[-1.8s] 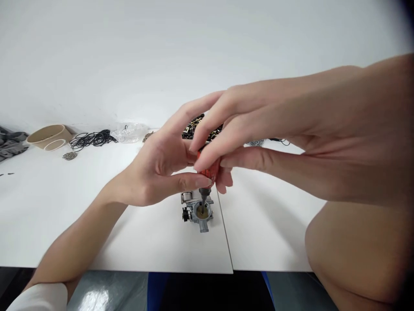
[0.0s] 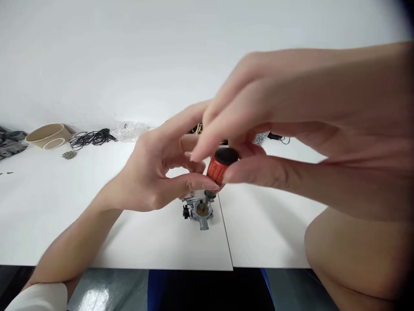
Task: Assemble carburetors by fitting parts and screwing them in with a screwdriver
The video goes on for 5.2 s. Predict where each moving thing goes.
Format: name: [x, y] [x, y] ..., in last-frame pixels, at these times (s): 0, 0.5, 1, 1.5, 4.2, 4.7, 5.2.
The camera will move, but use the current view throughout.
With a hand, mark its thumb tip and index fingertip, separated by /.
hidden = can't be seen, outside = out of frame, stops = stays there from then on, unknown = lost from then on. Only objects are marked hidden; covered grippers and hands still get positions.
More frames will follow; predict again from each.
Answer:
red-handled screwdriver: [216, 175] [220, 165] [215, 181] [217, 179] [215, 183] [212, 173] [225, 194]
grey metal carburetor: [200, 209] [200, 209] [200, 209] [200, 209] [200, 209] [200, 209] [208, 220]
left hand: [215, 190]/[252, 143] [234, 216]/[254, 136] [216, 208]/[256, 153] [227, 202]/[250, 157] [236, 213]/[241, 177] [226, 180]/[245, 135] [250, 218]/[251, 177]
right hand: [198, 174]/[210, 171] [195, 167]/[230, 164] [226, 148]/[218, 173] [213, 173]/[213, 162] unknown

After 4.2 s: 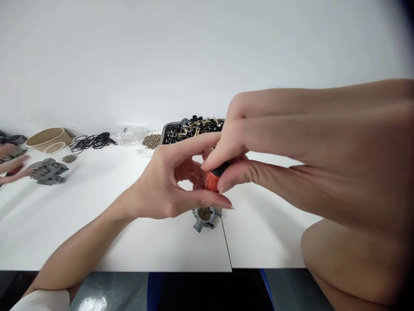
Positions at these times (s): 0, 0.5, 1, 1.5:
red-handled screwdriver: [212, 181] [210, 173] [221, 192] [212, 195]
left hand: [231, 209]/[235, 175] [223, 179]/[238, 138] [244, 213]/[244, 175] [224, 205]/[249, 190]

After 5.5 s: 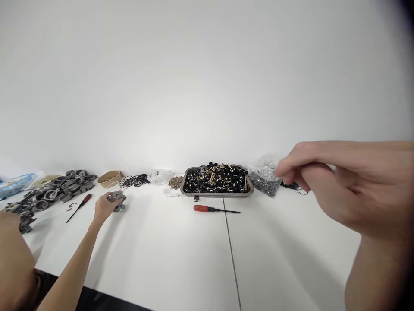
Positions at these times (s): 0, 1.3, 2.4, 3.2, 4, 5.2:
grey metal carburetor: [116, 201] [207, 242] stops
brass throttle shaft with black lever: hidden hidden [199, 188] [184, 198] stops
left hand: [125, 196]/[117, 193] [199, 236]/[208, 224] [191, 204]/[193, 198] [183, 199]/[181, 197] [181, 197]/[180, 196] [180, 196]/[179, 193]
right hand: [309, 161]/[286, 178] [245, 168]/[235, 168] [202, 183]/[203, 182] [195, 205]/[194, 205] [193, 211]/[192, 200] [191, 212]/[190, 205]

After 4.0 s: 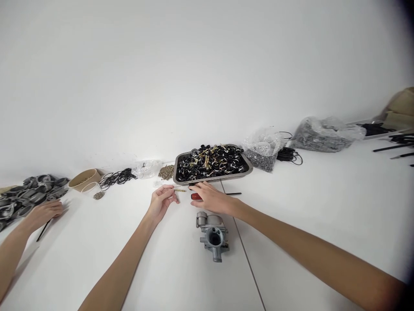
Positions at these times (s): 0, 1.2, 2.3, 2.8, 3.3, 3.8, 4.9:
small black coil spring: [192, 184] [184, 188] [184, 195] [184, 194] [187, 191] [185, 185] hidden
left hand: [174, 190]/[173, 188] [174, 188]/[171, 186] [178, 190]/[177, 187] [182, 193]/[181, 191] [182, 194]/[181, 190] [180, 189]/[180, 188] unknown
right hand: [192, 203]/[188, 191] [189, 204]/[186, 197] [188, 205]/[186, 201] [188, 207]/[185, 205] [189, 210]/[183, 200] [187, 203]/[180, 192] [199, 207]/[193, 220]

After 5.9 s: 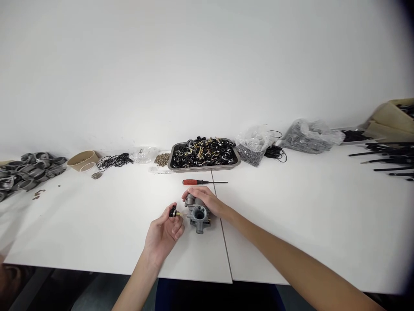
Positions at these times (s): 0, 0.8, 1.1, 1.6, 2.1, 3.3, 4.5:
red-handled screwdriver: [201, 182] [201, 182] [201, 182] [201, 182] [201, 182] [201, 182] [138, 168]
brass throttle shaft with black lever: [177, 213] [192, 218] stops
small black coil spring: [173, 212] [190, 218] [189, 219] [189, 220] [188, 220] [188, 218] hidden
left hand: [171, 208]/[174, 205] [189, 215]/[186, 221] [185, 214]/[183, 224] [187, 219]/[185, 219] [186, 220]/[188, 222] [188, 224]/[188, 220] [130, 159]/[131, 164]

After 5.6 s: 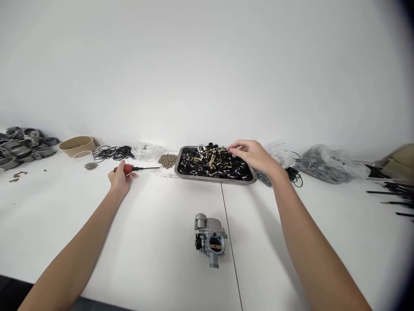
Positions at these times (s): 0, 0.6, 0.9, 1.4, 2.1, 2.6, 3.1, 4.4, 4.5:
red-handled screwdriver: [136, 168] [137, 168] [138, 169] [138, 169] [138, 168] [138, 168] [138, 168] [143, 166] [146, 167]
round brass throttle plate: hidden hidden [220, 166] [215, 214] [218, 239] [216, 244] [217, 245] [213, 243] [213, 243]
left hand: [125, 161]/[127, 167] [126, 159]/[128, 166] [125, 156]/[129, 166] [125, 157]/[129, 166] [126, 159]/[130, 166] [127, 159]/[130, 167] [126, 157]/[130, 166] [133, 152]/[134, 163] [137, 153]/[138, 164]
right hand: [230, 150]/[227, 151] [225, 161]/[221, 161] [220, 166]/[221, 165] [217, 217]/[213, 213] [220, 236]/[215, 235] [215, 242]/[209, 239] [213, 239]/[205, 233] [213, 205]/[210, 204] [213, 205]/[209, 204]

